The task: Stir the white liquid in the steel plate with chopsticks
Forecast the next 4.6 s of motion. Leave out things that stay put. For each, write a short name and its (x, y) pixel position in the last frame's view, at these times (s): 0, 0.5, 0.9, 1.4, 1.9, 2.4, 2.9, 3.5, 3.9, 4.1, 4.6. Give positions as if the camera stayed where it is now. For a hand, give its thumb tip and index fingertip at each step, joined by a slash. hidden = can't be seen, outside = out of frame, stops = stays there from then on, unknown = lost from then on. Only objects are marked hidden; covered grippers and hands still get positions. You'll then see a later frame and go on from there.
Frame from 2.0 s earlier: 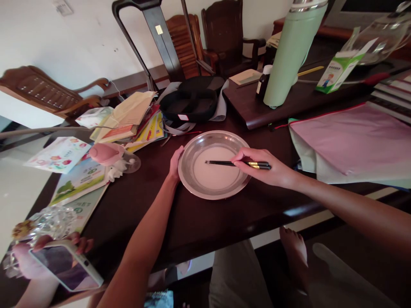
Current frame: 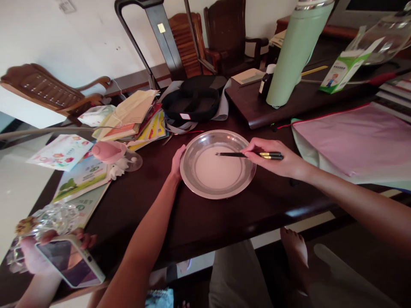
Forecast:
black and gold chopsticks: (249, 155) (259, 170) (250, 156) (252, 173) (262, 155) (245, 173) (269, 156) (240, 164) (274, 159) (269, 173) (255, 157)
right hand: (246, 155)/(247, 158) (254, 171)/(252, 174) (246, 157)/(247, 161) (248, 173)/(245, 176) (256, 156)/(259, 160) (243, 175)/(241, 176) (263, 159)/(266, 162) (239, 167)/(239, 169) (268, 162)/(269, 165) (263, 175)/(262, 178) (251, 160)/(251, 161)

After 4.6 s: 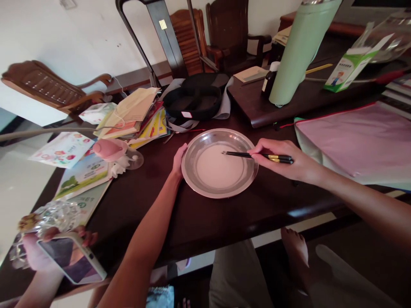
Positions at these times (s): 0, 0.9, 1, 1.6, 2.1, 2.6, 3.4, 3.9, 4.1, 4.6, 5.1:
black and gold chopsticks: (258, 156) (253, 156) (269, 155) (246, 161) (277, 169) (250, 157) (242, 168) (281, 164) (262, 176) (265, 155) (252, 176)
right hand: (254, 159)/(254, 160) (250, 160)/(250, 161) (264, 157)/(265, 160) (244, 165)/(244, 166) (270, 171)/(268, 173) (248, 159)/(247, 161) (242, 171)/(240, 172) (272, 168)/(272, 170) (257, 179)/(254, 180) (259, 159)/(259, 161) (251, 179)/(249, 179)

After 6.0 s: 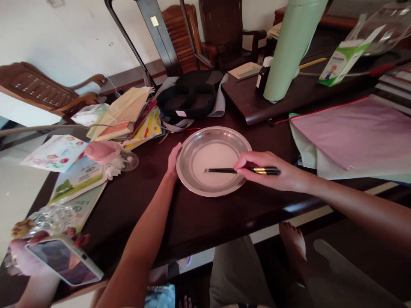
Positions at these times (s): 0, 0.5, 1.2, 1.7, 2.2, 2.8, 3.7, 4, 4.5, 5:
black and gold chopsticks: (242, 170) (267, 153) (244, 156) (268, 173) (249, 154) (247, 171) (248, 172) (246, 155) (259, 170) (254, 152)
right hand: (241, 173)/(239, 173) (260, 155)/(262, 159) (241, 159)/(241, 161) (261, 176)/(260, 177) (246, 157)/(247, 159) (246, 174)/(244, 175) (247, 174)/(244, 175) (244, 158)/(243, 160) (255, 172)/(252, 174) (249, 154)/(250, 157)

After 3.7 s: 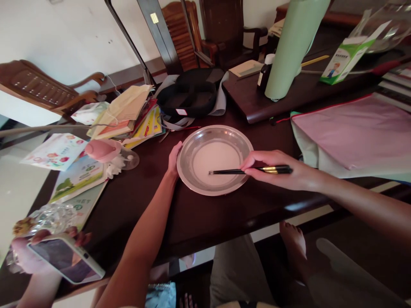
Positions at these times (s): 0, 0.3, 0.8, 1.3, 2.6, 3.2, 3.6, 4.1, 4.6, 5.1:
black and gold chopsticks: (250, 171) (247, 153) (261, 169) (256, 151) (254, 166) (276, 160) (241, 165) (250, 177) (273, 165) (249, 164)
right hand: (249, 173)/(245, 174) (245, 157)/(244, 159) (256, 171)/(253, 173) (251, 153)/(251, 155) (252, 168)/(250, 169) (270, 162)/(270, 166) (241, 168)/(240, 169) (248, 179)/(247, 178) (266, 172)/(265, 171) (247, 168)/(246, 168)

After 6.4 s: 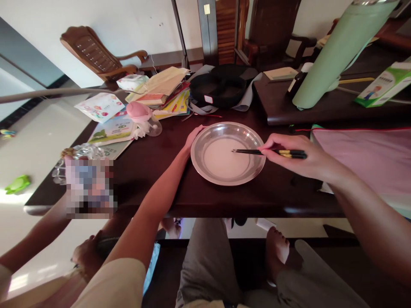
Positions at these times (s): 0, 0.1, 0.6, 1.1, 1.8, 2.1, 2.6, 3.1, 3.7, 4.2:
black and gold chopsticks: (268, 152) (279, 159) (267, 150) (249, 152) (248, 153) (277, 154) (266, 151) (255, 158) (255, 150) (273, 161)
right hand: (263, 155)/(265, 158) (270, 159)/(271, 162) (263, 152)/(264, 155) (248, 153)/(247, 156) (247, 154)/(245, 157) (269, 156)/(271, 160) (262, 152)/(264, 156) (252, 159)/(250, 161) (252, 152)/(251, 154) (266, 164)/(265, 166)

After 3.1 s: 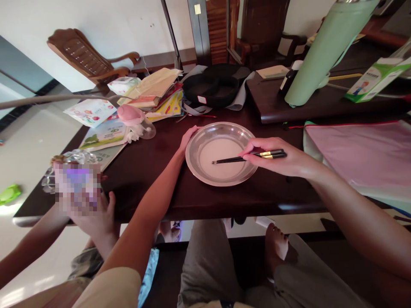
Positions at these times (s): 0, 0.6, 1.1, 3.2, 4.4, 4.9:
black and gold chopsticks: (249, 157) (249, 150) (267, 160) (250, 158) (247, 175) (265, 179)
left hand: (197, 126)/(205, 130) (197, 127)/(206, 130) (196, 127)/(206, 130) (197, 126)/(205, 129) (197, 127)/(199, 126) (114, 179)/(137, 170)
right hand: (246, 159)/(244, 160) (246, 152)/(245, 154) (259, 164)/(259, 165) (249, 157)/(250, 160) (253, 172)/(247, 176) (269, 172)/(259, 180)

